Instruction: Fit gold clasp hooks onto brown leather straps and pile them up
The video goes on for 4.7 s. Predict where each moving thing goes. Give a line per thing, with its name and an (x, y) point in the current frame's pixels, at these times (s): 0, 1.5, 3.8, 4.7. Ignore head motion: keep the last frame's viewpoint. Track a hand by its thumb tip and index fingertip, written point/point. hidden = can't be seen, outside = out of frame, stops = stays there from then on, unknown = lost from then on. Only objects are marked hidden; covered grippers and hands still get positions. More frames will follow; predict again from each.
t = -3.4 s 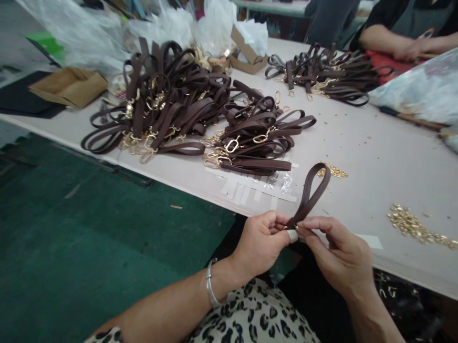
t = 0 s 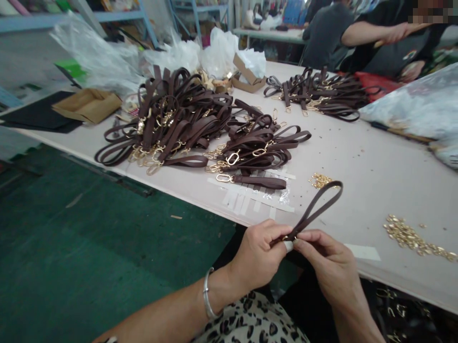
brown leather strap with gold clasp: (256, 181) (256, 181) (260, 174) (269, 191)
left hand: (288, 243)/(299, 238) (300, 252)/(297, 239) (237, 185)/(238, 181) (270, 215)/(267, 211)
right hand: (296, 240)/(298, 239) (308, 247)/(309, 245) (379, 262)/(377, 248) (317, 190)/(313, 195)

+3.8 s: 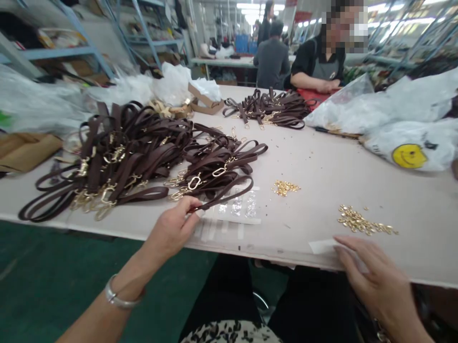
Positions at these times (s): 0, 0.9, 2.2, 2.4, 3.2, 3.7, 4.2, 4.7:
brown leather strap with gold clasp: (220, 196) (230, 212) (272, 226) (279, 228) (262, 225) (260, 222) (261, 222) (269, 218)
left hand: (199, 212)/(201, 207) (233, 238)/(234, 232) (254, 258)/(267, 243) (259, 261)/(271, 246) (256, 248)/(262, 248) (262, 262)/(255, 252) (255, 256)/(253, 249) (255, 255)/(258, 250)
right hand: (339, 256)/(335, 244) (277, 199)/(276, 204) (264, 252)/(267, 254) (266, 253)/(274, 256) (344, 208)/(336, 205) (343, 210)/(339, 204) (314, 220)/(314, 215) (263, 251)/(264, 249)

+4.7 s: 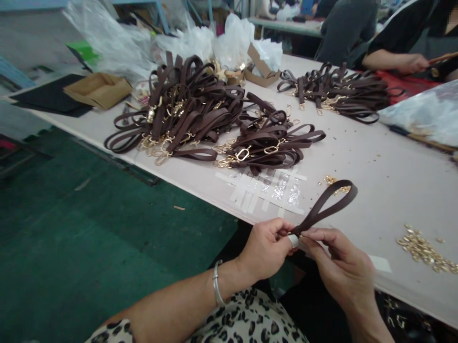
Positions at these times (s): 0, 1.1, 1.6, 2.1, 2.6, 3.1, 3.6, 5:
brown leather strap with gold clasp: (192, 154) (192, 154) (201, 151) (237, 159) (264, 195) (278, 198) (276, 198) (296, 202)
left hand: (297, 240)/(300, 236) (251, 204)/(254, 193) (200, 153)/(199, 156) (240, 158)/(250, 159) (266, 202)/(271, 196) (276, 221)/(280, 215) (272, 222)/(275, 218) (292, 229)/(299, 221)

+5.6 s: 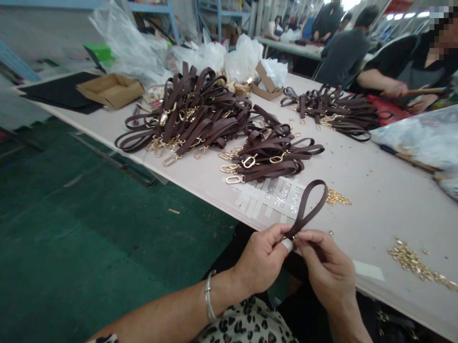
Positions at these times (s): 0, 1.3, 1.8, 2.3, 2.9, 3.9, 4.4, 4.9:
brown leather strap with gold clasp: (305, 212) hidden hidden (326, 210) (348, 225) (372, 279) hidden hidden
right hand: (297, 242)/(296, 238) (397, 257)/(380, 243) unknown

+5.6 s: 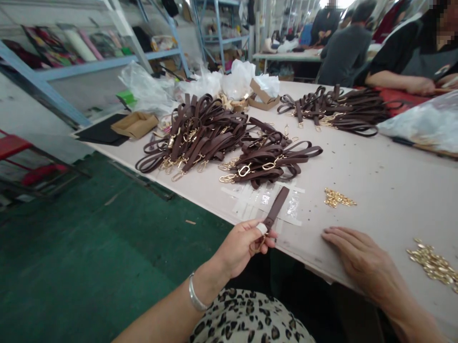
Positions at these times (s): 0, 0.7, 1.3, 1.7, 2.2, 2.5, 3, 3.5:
brown leather strap with gold clasp: (274, 211) (291, 213) (294, 214) (305, 219) (309, 224) (320, 231) (299, 224) (313, 226)
left hand: (270, 229)/(275, 231) (286, 232)/(292, 231) (291, 235)/(297, 231) (297, 247)/(310, 237) (291, 255)/(308, 240) (302, 263)/(313, 252) (309, 263)/(302, 250) (297, 250)/(297, 246)
right hand: (340, 246)/(325, 236) (347, 246)/(330, 234) (337, 246)/(332, 234) (304, 249)/(304, 244) (303, 255)/(302, 253) (306, 259)/(315, 258) (415, 249)/(411, 240) (410, 249)/(407, 237)

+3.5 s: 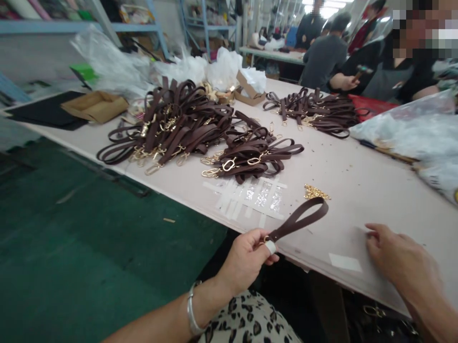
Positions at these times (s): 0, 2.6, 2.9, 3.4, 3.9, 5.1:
brown leather strap with gold clasp: hidden (239, 172) (248, 180) (257, 185) (275, 200) (285, 219)
left hand: (280, 245)/(280, 241) (217, 178)/(223, 174) (221, 184)/(229, 180) (256, 205)/(256, 198) (265, 221)/(267, 213) (278, 238)/(286, 247)
right hand: (372, 238)/(370, 228) (360, 263)/(355, 250) (311, 213)/(308, 203) (311, 212)/(308, 203) (323, 214)/(318, 210) (285, 247)/(284, 243)

